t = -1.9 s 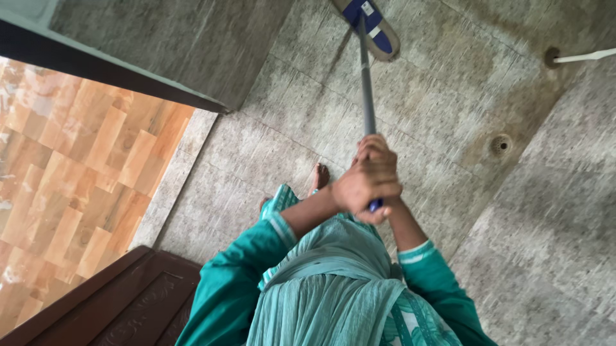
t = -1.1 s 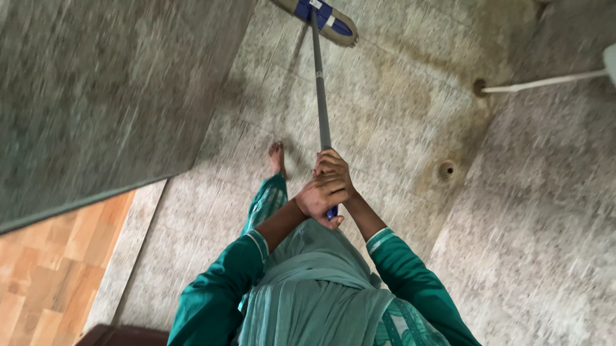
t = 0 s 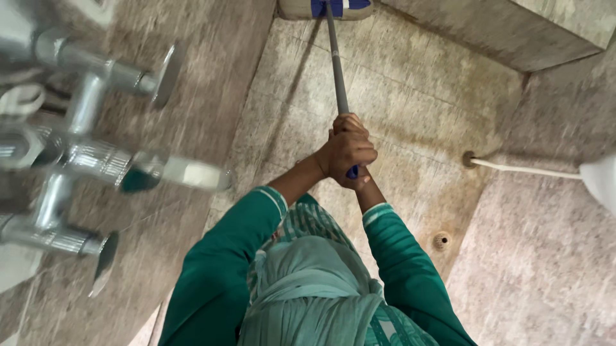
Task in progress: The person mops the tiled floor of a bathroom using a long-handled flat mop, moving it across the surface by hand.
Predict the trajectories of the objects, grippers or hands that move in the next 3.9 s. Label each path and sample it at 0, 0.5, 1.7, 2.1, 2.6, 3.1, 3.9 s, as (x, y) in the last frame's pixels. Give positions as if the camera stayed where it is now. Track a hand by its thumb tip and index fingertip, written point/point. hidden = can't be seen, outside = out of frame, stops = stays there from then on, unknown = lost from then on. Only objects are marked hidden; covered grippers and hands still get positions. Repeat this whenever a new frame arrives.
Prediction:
long-handled flat mop: (336, 58) (348, 78) (344, 199) (366, 244) (363, 207) (376, 252) (361, 207)
left hand: (365, 181)/(360, 163) (383, 199)/(381, 185) (378, 316)/(387, 299) outside (401, 319)/(406, 306) outside (381, 313)/(381, 308)
right hand: (333, 133)/(339, 138) (345, 154)/(352, 158) (344, 257)/(348, 257) (369, 315)/(373, 319) (364, 268)/(376, 276) (373, 308)/(388, 319) (352, 261)/(358, 260)

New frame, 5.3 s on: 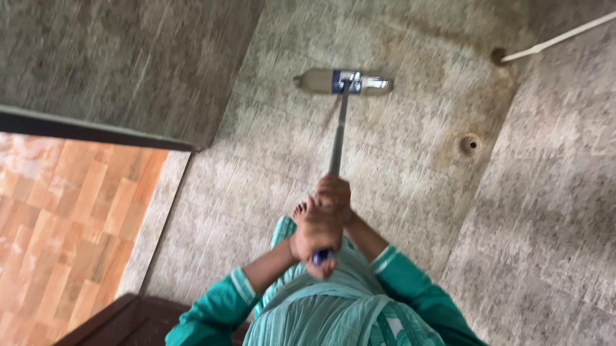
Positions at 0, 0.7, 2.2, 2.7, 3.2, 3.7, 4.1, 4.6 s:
long-handled flat mop: (342, 124) (397, 183) (406, 206) (367, 278) (331, 295) (321, 297) (302, 331) (301, 314)
left hand: (334, 258)/(332, 249) (410, 314)/(404, 301) outside outside outside outside outside outside
right hand: (314, 201)/(325, 200) (359, 234)/(372, 243) (392, 277)/(404, 290) (352, 314)/(362, 321) outside (302, 343)/outside outside outside

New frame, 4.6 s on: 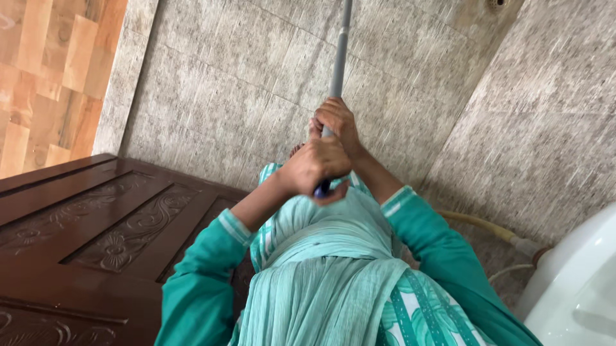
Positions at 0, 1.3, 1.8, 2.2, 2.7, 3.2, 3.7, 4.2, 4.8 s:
long-handled flat mop: (344, 34) (349, 76) (384, 9) outside outside outside outside outside outside
left hand: (342, 185)/(335, 176) (358, 230)/(347, 223) (371, 156)/(367, 150) (415, 60)/(427, 46) outside outside outside outside outside
right hand: (310, 120)/(322, 124) (320, 158)/(332, 167) (343, 99)/(355, 109) (397, 8)/(403, 10) outside outside outside outside outside

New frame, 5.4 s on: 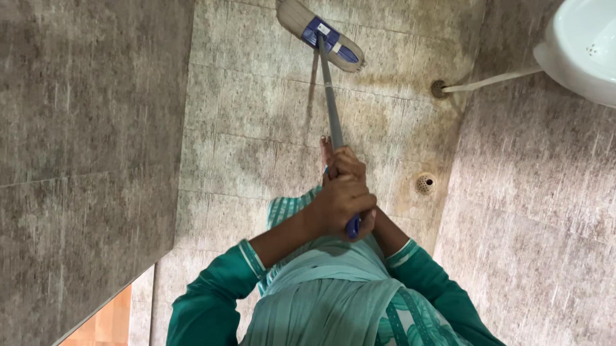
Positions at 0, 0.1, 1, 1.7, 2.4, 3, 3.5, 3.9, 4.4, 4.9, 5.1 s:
long-handled flat mop: (328, 85) (328, 81) (336, 31) (323, 65) (323, 9) (300, 97) (313, 50) (311, 19) (285, 141) (293, 129) (307, 164)
left hand: (370, 214)/(368, 210) (370, 216)/(363, 210) (365, 151)/(364, 147) (370, 192)/(362, 187) (356, 126)/(355, 122) (334, 256)/(335, 221) (362, 205)/(362, 175) (366, 150)/(368, 126) (372, 286)/(362, 255) (370, 238)/(358, 215) (377, 279)/(380, 253)
right hand: (323, 170)/(336, 176) (322, 170)/(335, 176) (334, 123)/(341, 128) (330, 157)/(337, 161) (332, 93)/(328, 95) (303, 179)/(309, 176) (325, 147)/(328, 146) (329, 105)/(334, 106) (311, 209)/(328, 212) (319, 174)/(327, 178) (329, 217)/(339, 222)

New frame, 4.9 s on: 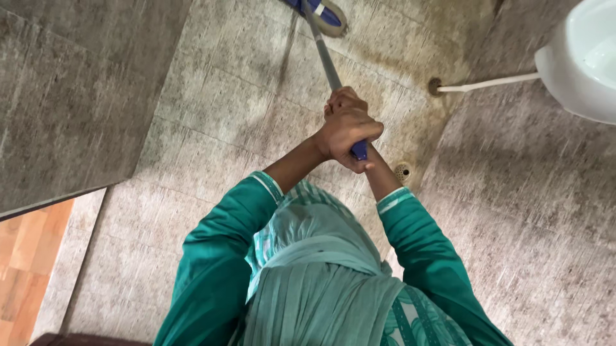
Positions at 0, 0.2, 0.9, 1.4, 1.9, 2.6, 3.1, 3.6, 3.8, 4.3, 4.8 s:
long-handled flat mop: (320, 40) (324, 81) (322, 192) (305, 231) (287, 211) (249, 328) (229, 328) (251, 321) outside (253, 259) (264, 336)
left hand: (370, 166)/(364, 142) (365, 213)/(374, 186) (375, 332)/(374, 300) outside/(362, 317) (342, 329)/(341, 301) outside outside outside outside (327, 335)/(321, 314) outside
right hand: (326, 105)/(334, 111) (325, 153)/(334, 161) (331, 261)/(334, 256) (314, 274)/(322, 275) (301, 265)/(309, 267) outside outside (267, 334)/(275, 332) outside (283, 285)/(290, 285) outside

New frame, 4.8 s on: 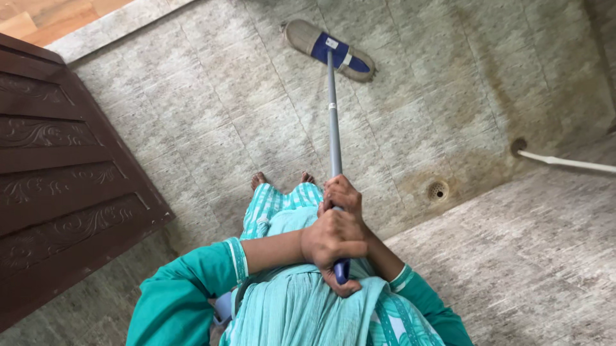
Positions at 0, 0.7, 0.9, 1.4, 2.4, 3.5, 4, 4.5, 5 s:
long-handled flat mop: (332, 107) (328, 100) (325, 111) (325, 91) (286, 115) (227, 139) (194, 164) (232, 110) (213, 145)
left hand: (356, 287)/(351, 256) (377, 266)/(371, 237) (378, 291)/(364, 258) (379, 251)/(374, 223) (319, 256)/(311, 239) (253, 255)/(249, 244) (180, 323)/(196, 300) (213, 223)/(220, 203) (173, 306)/(187, 283)
right hand: (322, 201)/(332, 207) (325, 183)/(336, 193) (325, 203)/(339, 212) (331, 178)/(344, 183) (289, 195)/(298, 197) (241, 194)/(250, 197) (193, 230)/(207, 236) (221, 174)/(233, 170) (204, 214)/(213, 221)

